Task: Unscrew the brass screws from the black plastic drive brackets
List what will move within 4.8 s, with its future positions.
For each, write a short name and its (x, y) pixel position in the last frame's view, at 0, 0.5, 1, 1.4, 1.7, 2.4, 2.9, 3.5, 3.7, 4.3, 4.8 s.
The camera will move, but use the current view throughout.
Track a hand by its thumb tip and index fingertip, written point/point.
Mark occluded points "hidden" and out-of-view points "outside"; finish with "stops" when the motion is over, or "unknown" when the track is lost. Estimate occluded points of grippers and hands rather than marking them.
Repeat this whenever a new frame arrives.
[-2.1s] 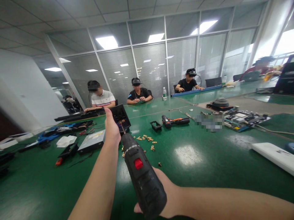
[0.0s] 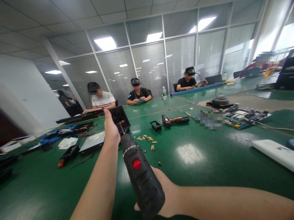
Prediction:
right hand: outside/(134, 181) outside/(128, 177) outside/(129, 175) outside/(129, 178) outside/(132, 182) outside/(135, 186) outside/(133, 184) outside/(139, 188) outside/(137, 187) outside/(130, 179) outside/(129, 178)

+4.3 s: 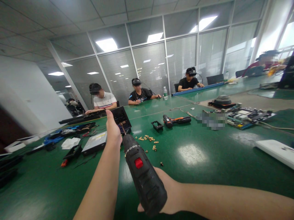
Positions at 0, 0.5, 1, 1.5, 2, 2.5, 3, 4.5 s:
right hand: outside/(133, 178) outside/(132, 177) outside/(130, 175) outside/(130, 173) (146, 219)/(136, 165) (151, 204)/(155, 159) outside/(159, 182) outside/(152, 144)

